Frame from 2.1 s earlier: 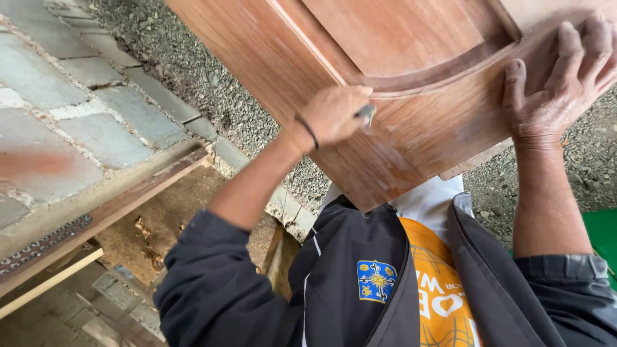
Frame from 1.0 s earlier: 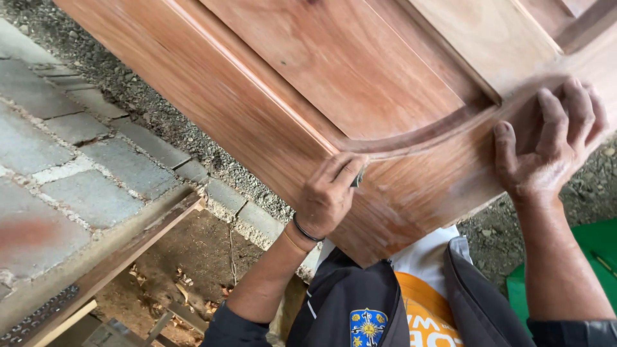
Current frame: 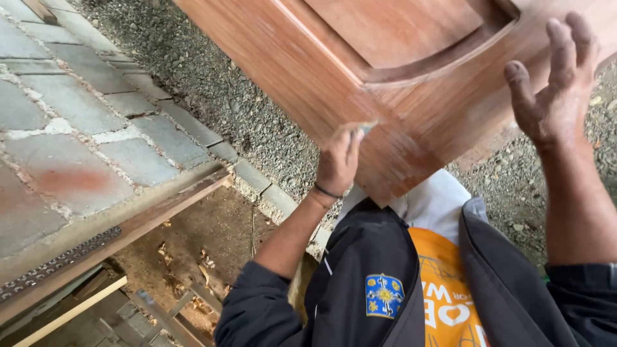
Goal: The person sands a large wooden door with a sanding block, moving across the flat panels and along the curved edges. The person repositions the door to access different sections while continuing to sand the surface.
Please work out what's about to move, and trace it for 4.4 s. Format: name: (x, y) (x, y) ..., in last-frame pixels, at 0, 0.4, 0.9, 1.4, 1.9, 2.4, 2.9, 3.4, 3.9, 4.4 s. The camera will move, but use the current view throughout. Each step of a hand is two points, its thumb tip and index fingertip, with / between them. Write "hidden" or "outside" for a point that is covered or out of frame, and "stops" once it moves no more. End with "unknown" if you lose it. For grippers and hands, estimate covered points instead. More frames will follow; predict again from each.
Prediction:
small gray-green sanding pad: (365, 127) (356, 121) (381, 121) (386, 95) (398, 73) (396, 86) (381, 102) (385, 93) (394, 72) (383, 95)
left hand: (359, 131)/(371, 123) (357, 109)/(356, 112) (378, 79)/(379, 93) (298, 19)/outside (297, 19)/outside (297, 19)/outside (298, 20)/outside (293, 22)/outside (293, 12)/outside (292, 17)/outside
right hand: (512, 62)/(554, 17) (453, 153)/(469, 143) (372, 130)/(385, 104) (373, 106)/(395, 84) (382, 89)/(405, 68) (386, 103)/(403, 77) (368, 117)/(389, 95) (377, 111)/(393, 83) (379, 88)/(400, 67) (370, 112)/(388, 90)

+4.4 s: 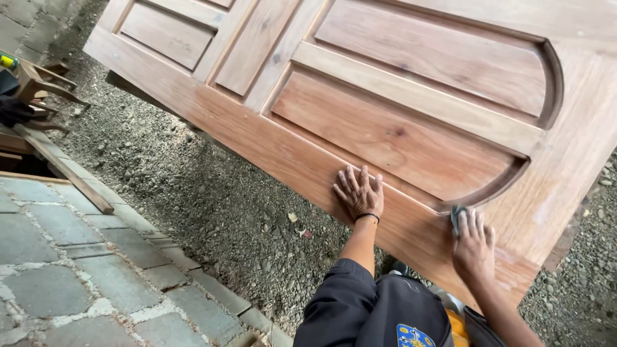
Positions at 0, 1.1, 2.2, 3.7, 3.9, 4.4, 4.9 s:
small gray-green sanding pad: (459, 219) (461, 208) (467, 202) (480, 203) (511, 166) (504, 175) (512, 164)
right hand: (453, 233)/(461, 215) (458, 224)/(464, 202) (463, 217)/(471, 195) (476, 222)/(485, 201) (501, 179)/(513, 165) (497, 184)/(503, 172) (502, 175)/(512, 163)

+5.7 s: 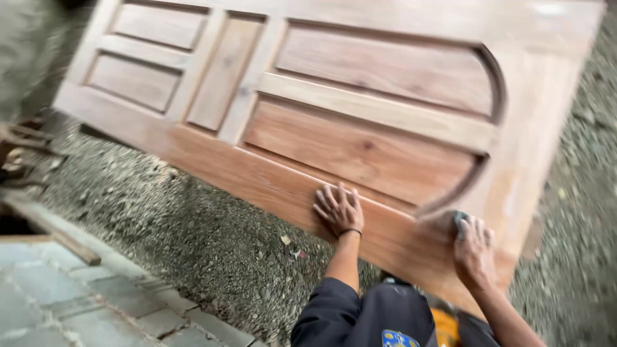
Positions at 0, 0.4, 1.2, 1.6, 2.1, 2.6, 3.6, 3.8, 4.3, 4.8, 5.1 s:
small gray-green sanding pad: (460, 224) (475, 186) (474, 200) (475, 201) (456, 241) (448, 238) (439, 233) (440, 213) (445, 211) (447, 224) (455, 195)
right hand: (462, 239)/(459, 223) (472, 191)/(471, 184) (477, 208)/(470, 197) (475, 207)/(469, 203) (456, 258)/(459, 240) (451, 257)/(450, 236) (444, 253)/(443, 232) (440, 226)/(444, 211) (443, 224)/(446, 209) (451, 240)/(452, 223) (455, 212)/(457, 199)

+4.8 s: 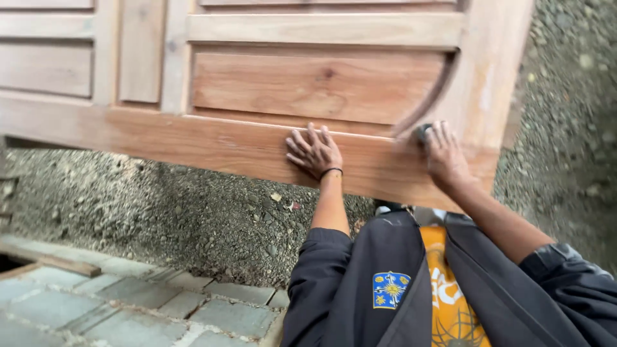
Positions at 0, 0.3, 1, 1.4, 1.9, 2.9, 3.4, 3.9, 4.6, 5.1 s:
small gray-green sanding pad: (424, 134) (427, 101) (394, 139) (390, 134) (392, 129) (430, 145) (439, 119) (456, 64) (450, 78) (455, 52)
right hand: (431, 149)/(429, 131) (430, 119)/(430, 104) (404, 153)/(398, 135) (403, 150)/(393, 131) (404, 143)/(395, 126) (438, 164)/(433, 145) (448, 132)/(441, 117) (453, 77)/(456, 73) (455, 94)/(452, 78) (459, 65)/(455, 50)

